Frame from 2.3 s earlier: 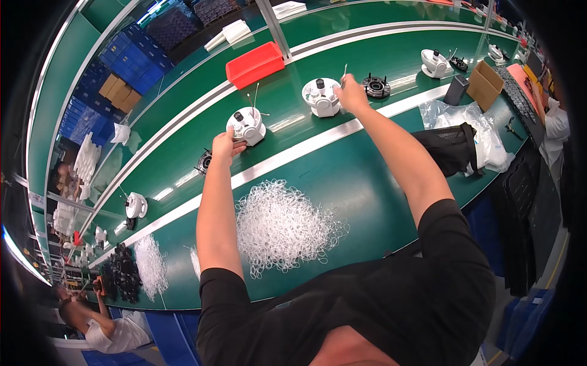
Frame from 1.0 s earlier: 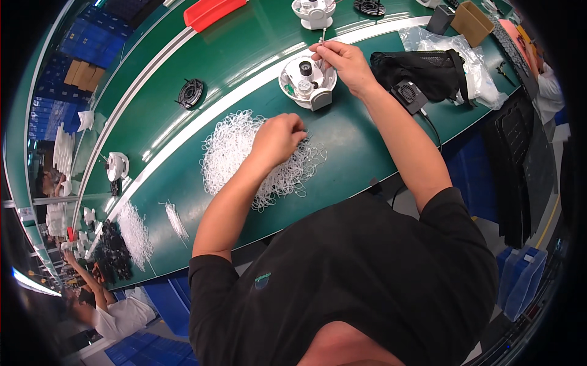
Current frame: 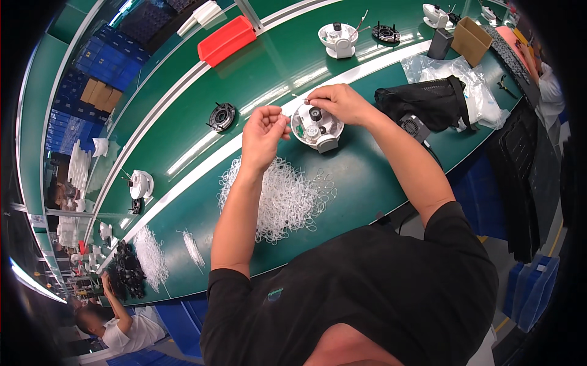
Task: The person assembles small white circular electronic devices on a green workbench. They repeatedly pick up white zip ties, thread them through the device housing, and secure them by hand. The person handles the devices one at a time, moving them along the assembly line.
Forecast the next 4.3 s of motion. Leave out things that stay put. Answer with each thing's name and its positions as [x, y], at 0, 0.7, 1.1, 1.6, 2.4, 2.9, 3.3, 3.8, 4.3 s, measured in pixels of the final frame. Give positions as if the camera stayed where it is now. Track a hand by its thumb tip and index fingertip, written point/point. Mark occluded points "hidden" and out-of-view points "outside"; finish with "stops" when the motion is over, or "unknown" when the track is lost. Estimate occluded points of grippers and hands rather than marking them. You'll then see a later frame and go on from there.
white round device with wires: [317, 125] [322, 123] [316, 125] [319, 123] [317, 129] [275, 106] [223, 95] [249, 85] [249, 85]
small white tie loop: [285, 115] [305, 100] [302, 98] [309, 102] [304, 103] hidden hidden hidden hidden
left hand: [283, 118]/[280, 111] [302, 103]/[303, 99] [301, 108]/[299, 107] [298, 117]/[300, 113] [297, 112]/[290, 110] [267, 111]/[274, 108] [212, 102]/[216, 104] [324, 175]/[317, 170] [320, 168]/[318, 167]
right hand: [313, 103]/[310, 101] [312, 101]/[309, 101] [308, 100]/[308, 98] [325, 92]/[321, 98] [320, 107]/[319, 101] [334, 99]/[333, 97] [328, 103]/[329, 102] stops

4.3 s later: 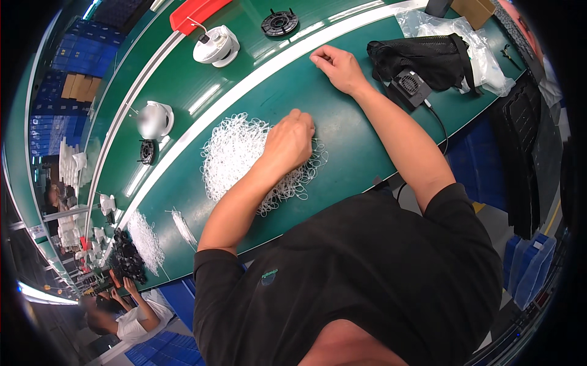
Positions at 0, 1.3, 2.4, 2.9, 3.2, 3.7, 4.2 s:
white round device with wires: [154, 120] [154, 120] [301, 79] [352, 114] [355, 105] [354, 100] [358, 98]
small white tie loop: [312, 132] [211, 109] [269, 94] [305, 117] [301, 103] [293, 58] [317, 68]
left hand: [309, 130]/[306, 128] [205, 109]/[208, 106] [270, 90]/[276, 94] [308, 115]/[307, 122] [301, 99]/[300, 99] [292, 61]/[289, 55] [315, 72]/[313, 69]
right hand: [314, 58]/[314, 59] [318, 59]/[318, 59] [304, 51]/[301, 42] [323, 56]/[318, 65] [328, 65]/[328, 67] [326, 66]/[319, 63] [324, 69]/[319, 66]

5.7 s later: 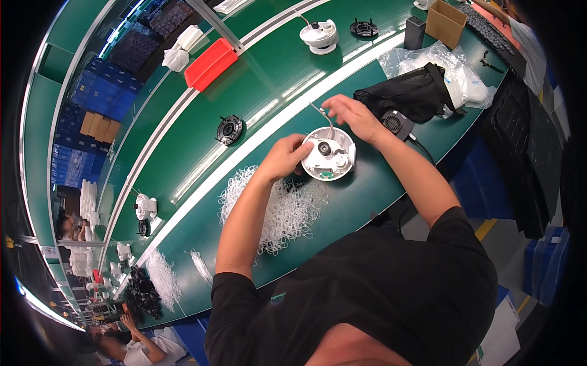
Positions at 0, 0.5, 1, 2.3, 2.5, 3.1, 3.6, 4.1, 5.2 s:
white round device with wires: [327, 153] [271, 80] [270, 72] stops
white round device with wires: [146, 207] [146, 207] [146, 207] [146, 207] [146, 207] [146, 207] [163, 178] [203, 141] [305, 141]
small white tie loop: hidden [305, 160] [305, 160] [289, 145] [283, 155] [238, 173] hidden hidden hidden
left hand: [311, 146]/[311, 148] [258, 90]/[263, 93] [303, 152]/[300, 147] [291, 153]/[287, 149] [292, 156]/[289, 152] [239, 171]/[243, 170] [161, 183]/[171, 185] [214, 151]/[219, 148] [296, 150]/[301, 152]
right hand: [331, 106]/[327, 111] [327, 120]/[328, 118] [327, 122]/[328, 122] [293, 142]/[292, 139] [288, 151]/[286, 148] [291, 146]/[290, 142] [321, 139]/[322, 135] [293, 132]/[291, 120] [320, 113]/[322, 110]

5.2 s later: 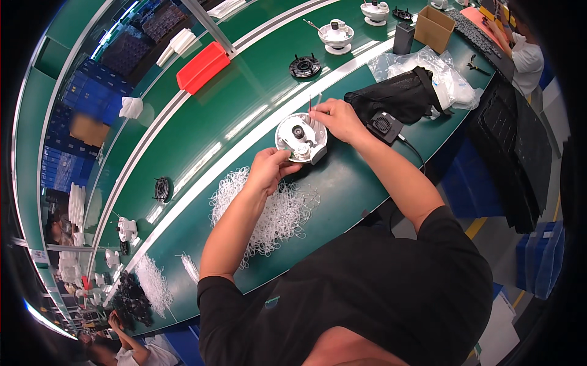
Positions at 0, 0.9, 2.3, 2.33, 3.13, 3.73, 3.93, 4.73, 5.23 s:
white round device with wires: [301, 138] [306, 139] [304, 141] [303, 141] [300, 142] [241, 89] [245, 79] stops
small white tie loop: hidden [275, 119] [294, 118] [294, 118] hidden hidden hidden hidden hidden
small white tie loop: hidden hidden hidden hidden hidden hidden hidden [305, 175] [201, 164]
left hand: [289, 151]/[293, 153] [272, 120]/[273, 117] [289, 130]/[288, 129] [289, 130]/[287, 129] [282, 138]/[279, 142] [236, 98]/[240, 100] [272, 117]/[270, 119] [304, 181]/[299, 178] [195, 166]/[196, 164]
right hand: [312, 115]/[314, 112] [298, 108]/[293, 108] [300, 110]/[299, 116] [300, 114]/[299, 117] [313, 96]/[310, 95] [311, 115]/[313, 114] [313, 115]/[314, 115] [312, 116]/[313, 114] [318, 115]/[318, 114]

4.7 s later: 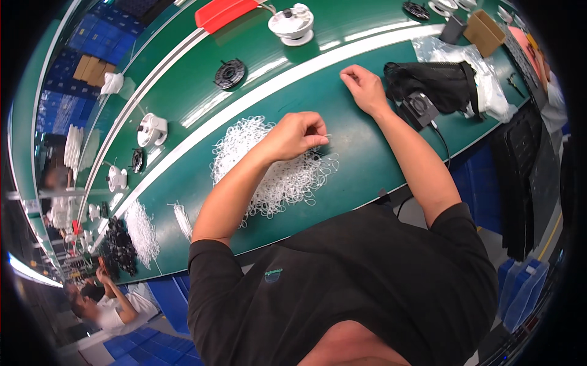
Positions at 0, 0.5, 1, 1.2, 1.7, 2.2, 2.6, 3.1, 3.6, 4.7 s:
white round device with wires: [152, 131] [152, 131] [152, 131] [152, 131] [158, 109] [300, 81] [349, 101] [334, 96] stops
small white tie loop: [327, 137] [212, 106] [167, 128] hidden hidden hidden hidden [297, 71] [306, 74] [318, 79]
left hand: [326, 144]/[320, 139] [204, 107]/[205, 106] [161, 133]/[161, 131] [157, 132]/[162, 132] [186, 102]/[191, 101] [291, 94]/[295, 92] [323, 108]/[324, 110] [294, 73]/[294, 69] [302, 78]/[301, 69] [309, 92]/[310, 89]
right hand: [346, 76]/[346, 75] [351, 77]/[352, 76] [352, 78]/[352, 78] [351, 79]/[352, 78] [347, 76]/[344, 68] [330, 72]/[325, 63] [335, 73]/[332, 71] [316, 76]/[312, 76] [313, 78]/[312, 80] [325, 73]/[323, 77]

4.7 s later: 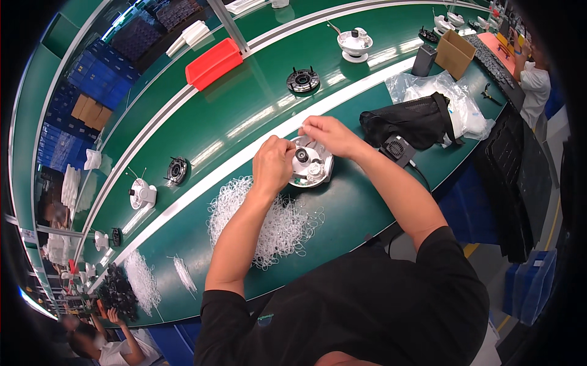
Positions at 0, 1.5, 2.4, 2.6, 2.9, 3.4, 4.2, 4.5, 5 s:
white round device with wires: [309, 162] [236, 100] [257, 93] stops
white round device with wires: [142, 194] [142, 194] [142, 194] [142, 194] [142, 194] [142, 194] [275, 168] [323, 176] [316, 168]
small white tie loop: hidden hidden [325, 210] [308, 193] [279, 178] hidden hidden hidden [274, 127]
left hand: [290, 150]/[291, 148] [227, 110]/[233, 112] [322, 205]/[320, 198] [308, 194]/[303, 191] [282, 179]/[276, 182] [162, 170]/[167, 173] [260, 157]/[264, 153] [292, 162]/[294, 164] [268, 130]/[267, 126]
right hand: [303, 130]/[302, 134] [323, 129]/[324, 128] [321, 128]/[321, 126] [321, 126]/[323, 126] [324, 126]/[324, 125] [325, 128]/[325, 128] [289, 125]/[287, 122] [305, 123]/[305, 121] [294, 130]/[292, 130]

